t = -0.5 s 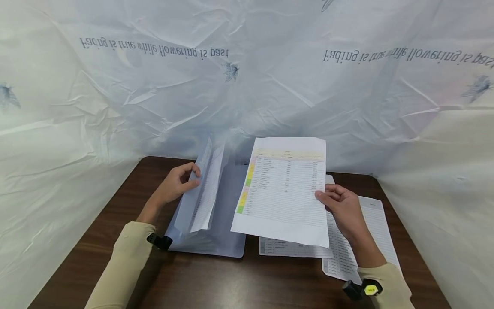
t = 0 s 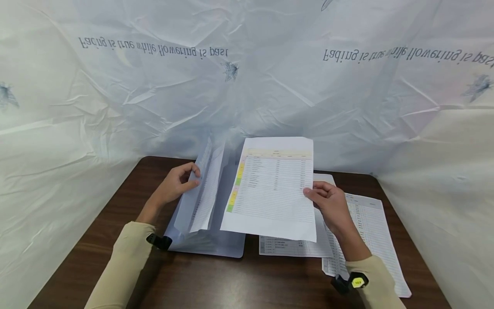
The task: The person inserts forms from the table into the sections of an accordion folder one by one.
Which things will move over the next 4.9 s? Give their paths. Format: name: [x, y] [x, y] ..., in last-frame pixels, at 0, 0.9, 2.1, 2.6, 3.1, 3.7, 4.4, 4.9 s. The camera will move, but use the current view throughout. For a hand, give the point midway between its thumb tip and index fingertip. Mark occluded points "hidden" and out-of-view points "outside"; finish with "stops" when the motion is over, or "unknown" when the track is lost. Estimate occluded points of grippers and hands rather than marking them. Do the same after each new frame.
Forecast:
form with colored margin: [272, 187] [260, 188] [247, 189] [246, 189] [240, 189] [237, 191] [233, 191] [229, 192]
right hand: [308, 188] [295, 188] [278, 187] [277, 187] [271, 186] [264, 187] [255, 187] [247, 188]

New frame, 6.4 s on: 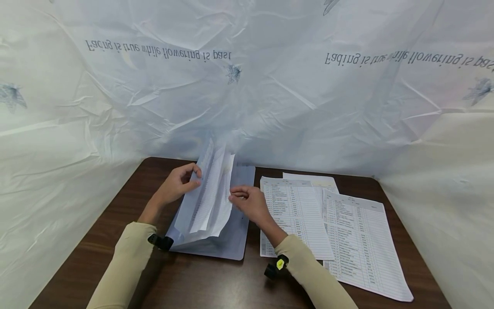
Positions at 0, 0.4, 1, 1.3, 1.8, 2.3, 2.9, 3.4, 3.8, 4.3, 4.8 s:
right hand: [230, 196] [230, 197] [250, 187] [276, 185] [314, 195] [321, 209] [324, 221] stops

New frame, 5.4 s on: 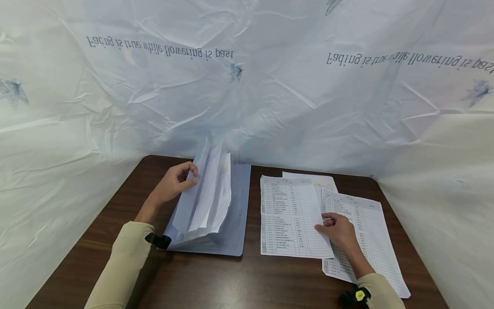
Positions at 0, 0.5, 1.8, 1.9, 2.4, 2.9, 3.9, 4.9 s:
form with gray margin: [293, 215] [294, 214] [301, 206] [302, 204] [304, 194] [298, 192] [279, 188] [267, 190]
right hand: [324, 224] [326, 224] [334, 218] [335, 218] [336, 211] [331, 210] [311, 207] [297, 206]

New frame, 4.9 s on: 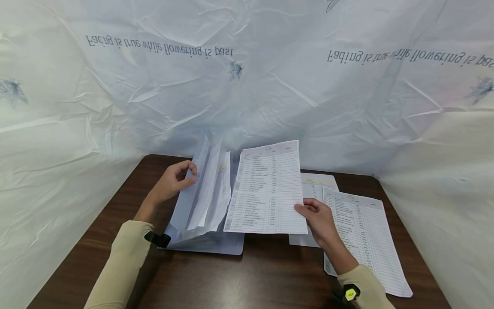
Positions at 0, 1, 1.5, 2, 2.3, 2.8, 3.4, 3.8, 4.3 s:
form with gray margin: [267, 189] [260, 188] [252, 190] [250, 190] [248, 190] [246, 191] [245, 191] [242, 192] [239, 194]
right hand: [298, 205] [291, 204] [284, 203] [280, 203] [277, 205] [276, 204] [273, 203] [267, 203] [261, 204]

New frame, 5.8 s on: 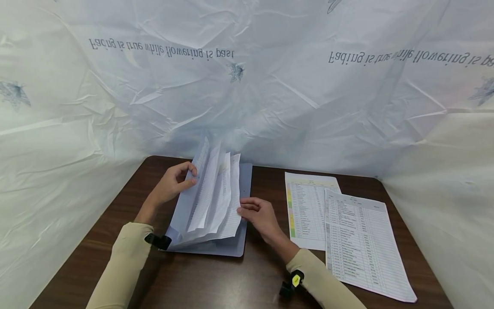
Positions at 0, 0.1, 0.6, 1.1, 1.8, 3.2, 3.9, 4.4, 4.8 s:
right hand: [239, 207] [238, 208] [234, 210] [246, 207] [296, 207] [389, 233] [399, 244] [397, 249] [398, 251]

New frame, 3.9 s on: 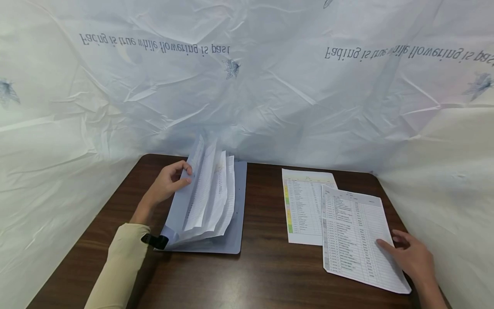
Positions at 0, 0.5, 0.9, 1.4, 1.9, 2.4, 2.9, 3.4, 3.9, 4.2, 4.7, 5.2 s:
right hand: [394, 238] [393, 243] [393, 245] [391, 254] [394, 257] [395, 257] [397, 257] [398, 259] [400, 260] [403, 260] [404, 258] [406, 254]

